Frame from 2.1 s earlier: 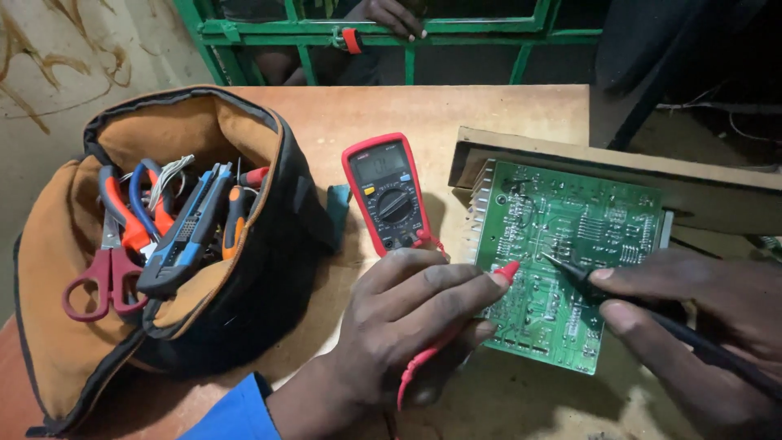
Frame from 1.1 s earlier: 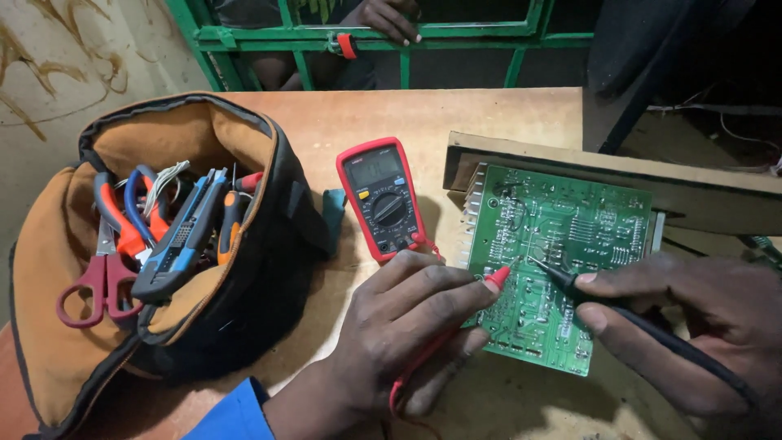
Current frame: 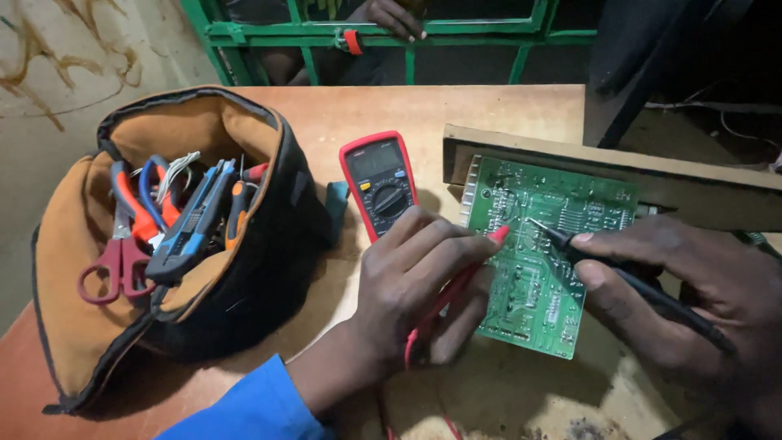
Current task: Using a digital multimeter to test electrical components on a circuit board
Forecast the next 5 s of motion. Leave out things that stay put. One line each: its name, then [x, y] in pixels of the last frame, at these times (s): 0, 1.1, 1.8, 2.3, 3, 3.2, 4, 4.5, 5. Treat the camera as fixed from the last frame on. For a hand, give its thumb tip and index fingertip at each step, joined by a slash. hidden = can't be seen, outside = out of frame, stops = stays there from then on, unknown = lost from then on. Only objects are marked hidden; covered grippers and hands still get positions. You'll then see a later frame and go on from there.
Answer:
red multimeter probe: [497, 236] [493, 238] [502, 237] [499, 230] [502, 230] [504, 228] [525, 261] [538, 273] [543, 274]
black multimeter probe: [641, 288] [619, 287] [626, 284] [637, 268] [631, 271] [630, 265] [670, 251] [668, 270] [666, 274]
left hand: [483, 265]/[495, 254] [487, 273]/[490, 254] [496, 278]/[499, 250] [494, 274]/[497, 243] [491, 273]/[498, 244] [494, 269]/[500, 240] [512, 303]/[518, 276] [520, 314]/[532, 286] [523, 314]/[535, 287]
right hand: [586, 274]/[578, 239] [573, 280]/[575, 250] [588, 283]/[589, 249] [616, 276]/[607, 237] [604, 275]/[599, 236] [597, 267]/[593, 229] [704, 246]/[644, 237] [698, 257]/[641, 261] [694, 253]/[645, 262]

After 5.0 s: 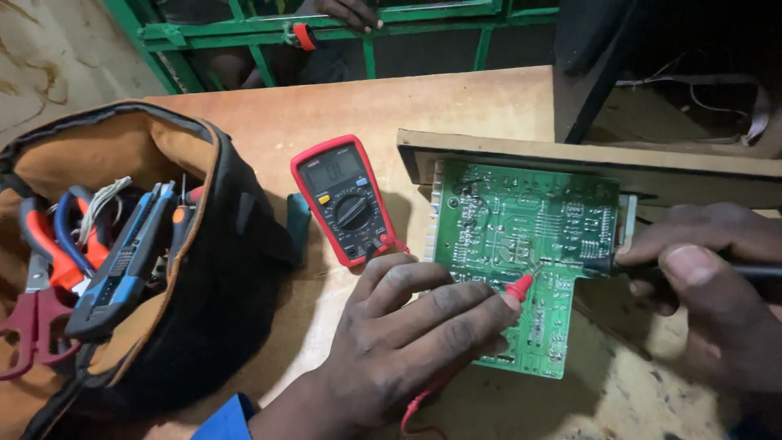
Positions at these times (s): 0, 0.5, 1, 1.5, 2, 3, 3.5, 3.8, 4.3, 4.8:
red multimeter probe: [519, 287] [519, 288] [520, 287] [520, 287] [520, 287] [513, 288] [511, 292] [506, 301] [507, 327] [508, 326]
black multimeter probe: [650, 269] [677, 270] [695, 268] [695, 267] [695, 265] [696, 267] [670, 288] [666, 299] [664, 309] [668, 317]
left hand: [502, 334]/[511, 302] [501, 338]/[512, 302] [501, 332]/[511, 301] [502, 334]/[512, 301] [502, 332]/[513, 301] [498, 333]/[509, 304] [490, 343]/[506, 307] [471, 356]/[499, 316] [488, 378]/[504, 346] [492, 378]/[505, 349]
right hand: [678, 245]/[628, 256] [704, 241]/[658, 255] [720, 224]/[670, 259] [720, 222]/[670, 256] [711, 224]/[677, 252] [700, 242]/[674, 259] [638, 282]/[597, 253] [612, 291]/[593, 266] [608, 302]/[587, 282] [604, 305]/[589, 290]

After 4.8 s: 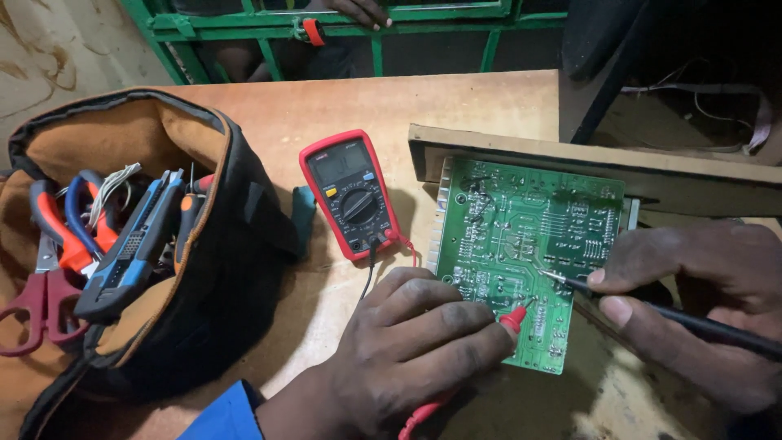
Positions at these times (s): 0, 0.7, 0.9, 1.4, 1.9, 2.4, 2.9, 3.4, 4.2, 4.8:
left hand: [496, 368]/[509, 341] [509, 367]/[519, 338] [512, 373]/[518, 341] [511, 371]/[516, 342] stops
right hand: [606, 303]/[592, 288] [616, 304]/[602, 289] [616, 304]/[603, 288] [616, 305]/[603, 286] [616, 306]/[605, 289] [615, 310]/[605, 289] [603, 310]/[594, 312] [607, 308]/[595, 302] [612, 305]/[591, 292] [602, 306]/[588, 298]

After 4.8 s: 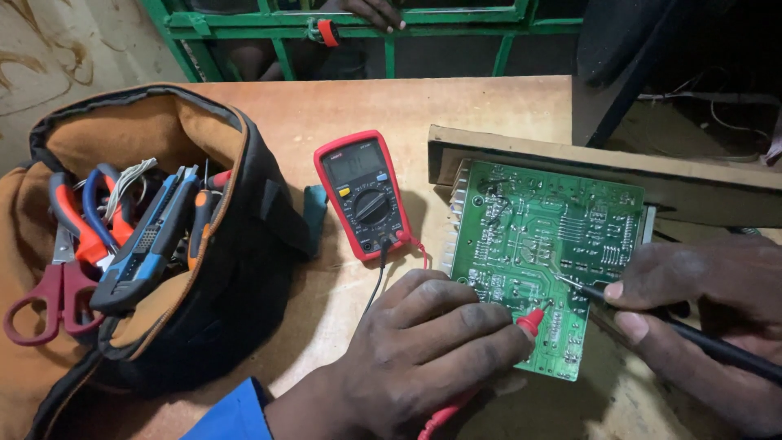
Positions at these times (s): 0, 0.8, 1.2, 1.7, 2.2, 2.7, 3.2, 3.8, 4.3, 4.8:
right hand: [618, 313]/[604, 305] [631, 319]/[618, 296] [633, 319]/[619, 292] [623, 316]/[615, 311] [621, 315]/[616, 305] [623, 316]/[614, 305] [621, 318]/[607, 299] [616, 314]/[604, 310] [638, 320]/[625, 296] [623, 319]/[613, 309]

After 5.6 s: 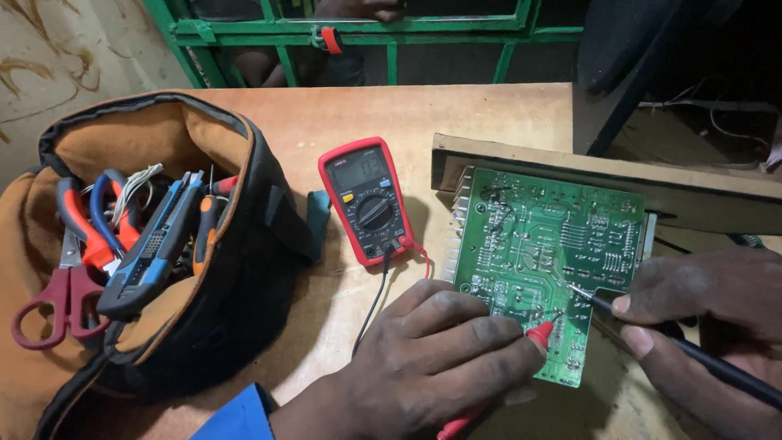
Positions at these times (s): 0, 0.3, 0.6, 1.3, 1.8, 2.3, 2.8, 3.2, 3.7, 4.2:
red multimeter probe: [540, 334] [540, 334] [540, 334] [533, 329] [532, 330] [532, 328] [532, 328] [540, 297] stops
black multimeter probe: [682, 346] [682, 346] [682, 346] [677, 340] [674, 342] [674, 342] [670, 343] [683, 329] stops
left hand: [545, 383]/[537, 355] [544, 383]/[538, 354] [546, 382]/[537, 354] [537, 382]/[529, 351] [534, 377]/[529, 353] [533, 377]/[529, 352] [531, 375]/[528, 349] [521, 352]/[534, 315] [528, 347]/[540, 307] [530, 347]/[543, 306]
right hand: [619, 324]/[616, 323] [621, 326]/[614, 323] [620, 324]/[613, 323] [624, 321]/[612, 311] [615, 322]/[608, 320] [619, 323]/[608, 313] [617, 322]/[607, 309] [635, 316]/[622, 292] [634, 318]/[625, 295] [639, 315]/[629, 292]

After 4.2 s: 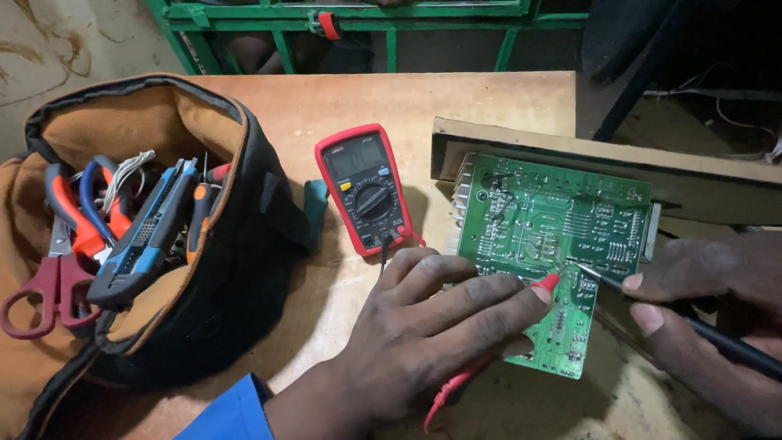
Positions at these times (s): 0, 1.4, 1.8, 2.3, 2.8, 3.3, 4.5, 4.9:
red multimeter probe: [546, 284] [566, 288] [570, 290] [579, 290] [581, 291] [575, 293] [581, 237] [605, 244]
black multimeter probe: [692, 323] [712, 330] [720, 329] [725, 328] [722, 327] [723, 306] [753, 299] outside
left hand: [531, 339]/[544, 297] [546, 339]/[564, 306] [550, 343]/[568, 308] [563, 337]/[576, 308] [566, 339]/[577, 310] [555, 342]/[570, 310] [565, 290]/[573, 250] [572, 299]/[596, 256]
right hand: [641, 307]/[631, 283] [655, 312]/[646, 300] [666, 312]/[656, 292] [665, 303]/[657, 311] [666, 303]/[662, 318] [667, 286]/[654, 264] [687, 267]/[665, 247] [710, 262]/[682, 249]

